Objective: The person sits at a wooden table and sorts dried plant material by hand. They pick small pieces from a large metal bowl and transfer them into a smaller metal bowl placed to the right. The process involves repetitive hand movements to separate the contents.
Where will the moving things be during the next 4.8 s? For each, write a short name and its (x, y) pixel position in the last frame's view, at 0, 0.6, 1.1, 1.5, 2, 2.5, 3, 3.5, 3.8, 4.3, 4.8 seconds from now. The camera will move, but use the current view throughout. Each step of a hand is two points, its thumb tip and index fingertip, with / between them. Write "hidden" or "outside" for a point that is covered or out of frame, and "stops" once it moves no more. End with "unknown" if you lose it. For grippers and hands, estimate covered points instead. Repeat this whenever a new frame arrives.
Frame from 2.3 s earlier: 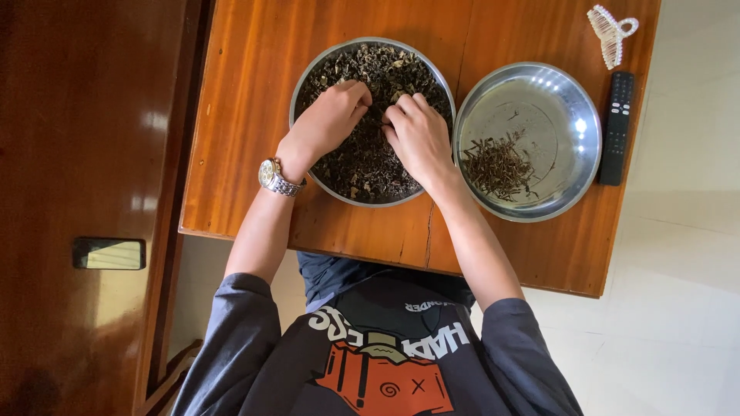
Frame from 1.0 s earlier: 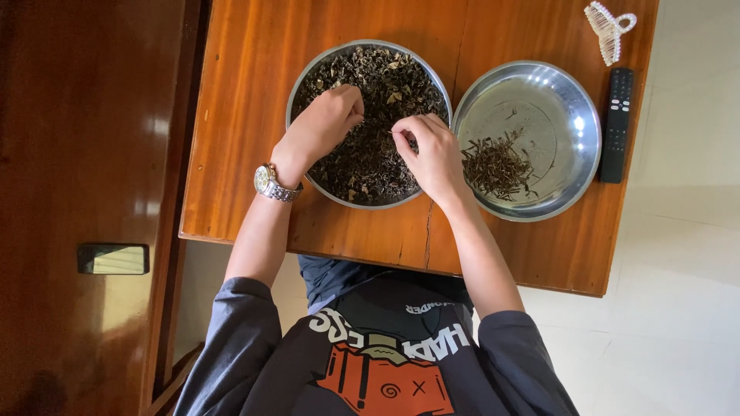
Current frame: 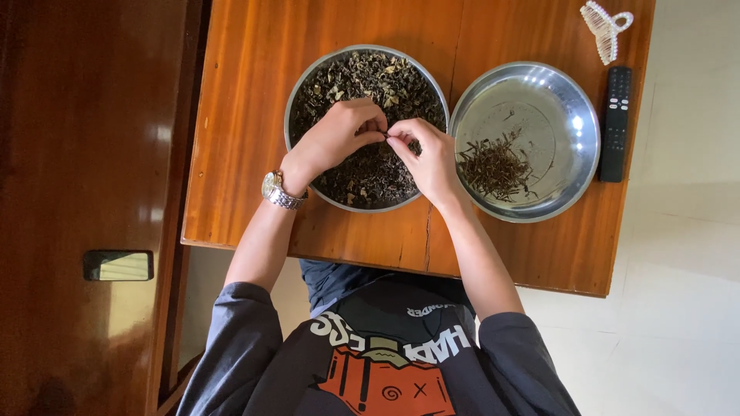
thin dried stem: (386, 135) (391, 140) (474, 173) (526, 191) (549, 215) (498, 213) (448, 210) (441, 201) (441, 200) (437, 196) (385, 164)
left hand: (385, 137)/(383, 132) (391, 142)/(386, 141) (472, 181)/(470, 175) (514, 169)/(511, 163) (525, 172)/(529, 161) (477, 183)/(468, 183) (364, 148)/(363, 141) (364, 139)/(374, 139) (361, 140)/(373, 138) (369, 144)/(374, 141) (384, 170)/(379, 173)
right hand: (391, 137)/(388, 133) (395, 141)/(394, 140) (478, 177)/(481, 175) (526, 194)/(532, 191) (548, 217)/(552, 218) (524, 213)/(531, 213) (449, 211)/(453, 211) (441, 202)/(445, 201) (437, 199)/(440, 198) (437, 197)/(439, 195) (389, 166)/(390, 156)

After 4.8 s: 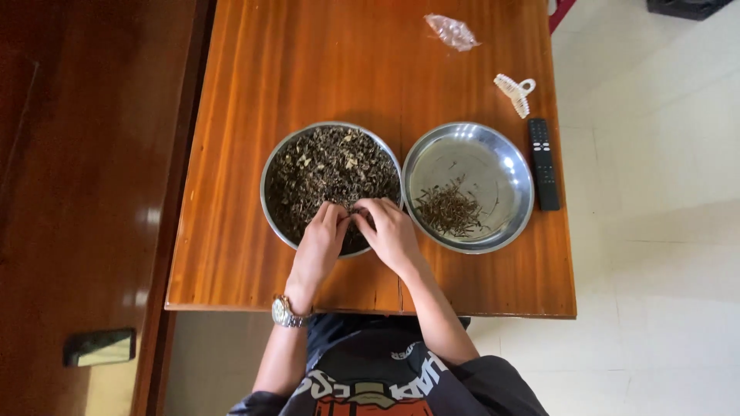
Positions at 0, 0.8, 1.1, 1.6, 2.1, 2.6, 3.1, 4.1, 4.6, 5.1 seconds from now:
thin dried stem: (350, 214) (420, 207) hidden hidden hidden hidden hidden hidden hidden hidden
left hand: (349, 219)/(345, 222) (369, 220)/(360, 225) (432, 223)/(418, 230) (344, 217)/(321, 192) (321, 222)/(318, 205) (331, 213)/(335, 199) (337, 207)/(335, 199) (339, 209)/(335, 204) (343, 203)/(342, 203) (338, 198)/(342, 200)
right hand: (354, 215)/(354, 207) (425, 208)/(425, 206) (456, 214)/(463, 212) (459, 206)/(451, 202) (429, 214)/(425, 211) (429, 217)/(426, 214) (370, 213)/(367, 205) (351, 202)/(352, 203) (349, 202)/(351, 204) (355, 199)/(357, 207)

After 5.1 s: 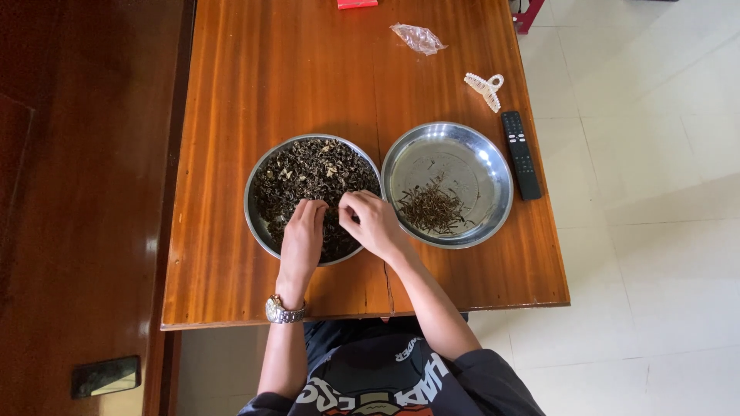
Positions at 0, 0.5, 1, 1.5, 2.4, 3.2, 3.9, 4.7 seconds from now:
left hand: (321, 208)/(326, 210) (325, 210)/(325, 210) (369, 226)/(366, 207) (345, 226)/(336, 209) (325, 213)/(322, 209) (330, 223)/(330, 213) (323, 221)/(333, 216) (339, 217)/(331, 221)
right hand: (339, 207)/(342, 215) (431, 201)/(429, 207) (370, 219)/(378, 220) (398, 204)/(401, 204) (436, 200)/(440, 199) (434, 201)/(436, 201) (429, 203)/(432, 205) (363, 217)/(363, 213)

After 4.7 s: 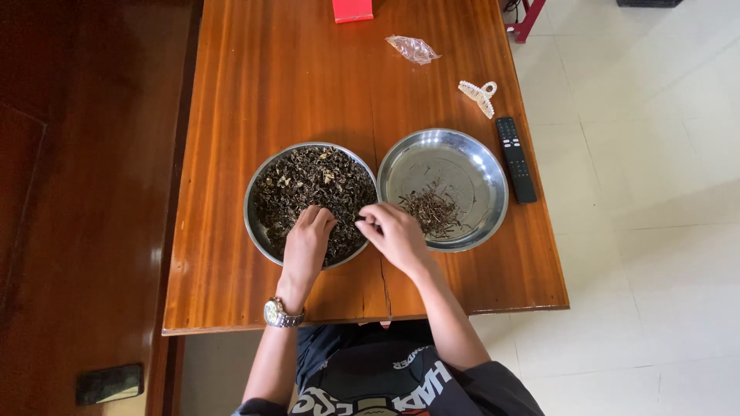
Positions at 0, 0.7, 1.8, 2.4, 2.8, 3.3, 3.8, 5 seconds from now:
small dark dried leaf piece: (360, 218) (345, 214) (341, 218) (350, 207) hidden hidden hidden hidden
left hand: (337, 221)/(329, 225) (334, 223)/(333, 222) (339, 225)/(337, 223) (336, 224)/(334, 224) (320, 226)/(312, 233) (302, 218)/(298, 216) (311, 217)/(306, 218) (308, 218)/(299, 220)
right hand: (360, 221)/(360, 217) (348, 214)/(350, 216) (347, 215)/(342, 213) (356, 210)/(352, 207) (432, 202)/(431, 200) (454, 201)/(451, 195) (439, 204)/(445, 205) (330, 216)/(327, 208)

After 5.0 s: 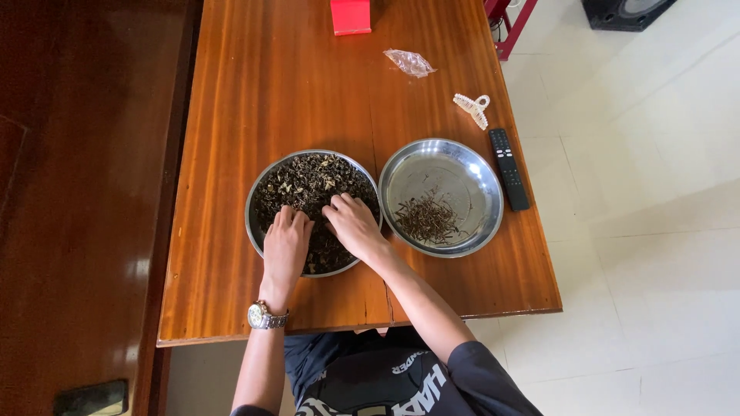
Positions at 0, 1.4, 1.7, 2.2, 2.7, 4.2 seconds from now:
left hand: (312, 223)/(303, 226) (306, 227)/(306, 229) (299, 223)/(305, 219) (314, 220)/(312, 226) (325, 221)/(321, 228) (353, 234)/(351, 209)
right hand: (331, 221)/(329, 214) (323, 220)/(321, 222) (322, 210)/(319, 209) (325, 211)/(322, 210) (328, 219)/(319, 217) (395, 217)/(395, 209)

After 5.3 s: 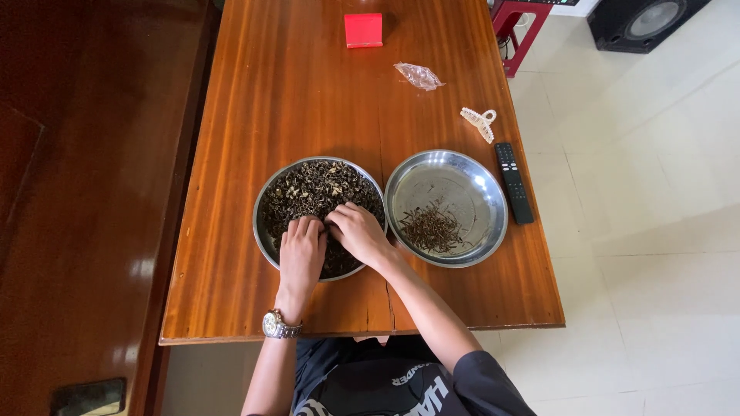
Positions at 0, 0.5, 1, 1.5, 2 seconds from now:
left hand: (325, 238)/(321, 234) (328, 240)/(324, 231) (333, 237)/(329, 230) (335, 235)/(334, 231) (337, 234)/(336, 233)

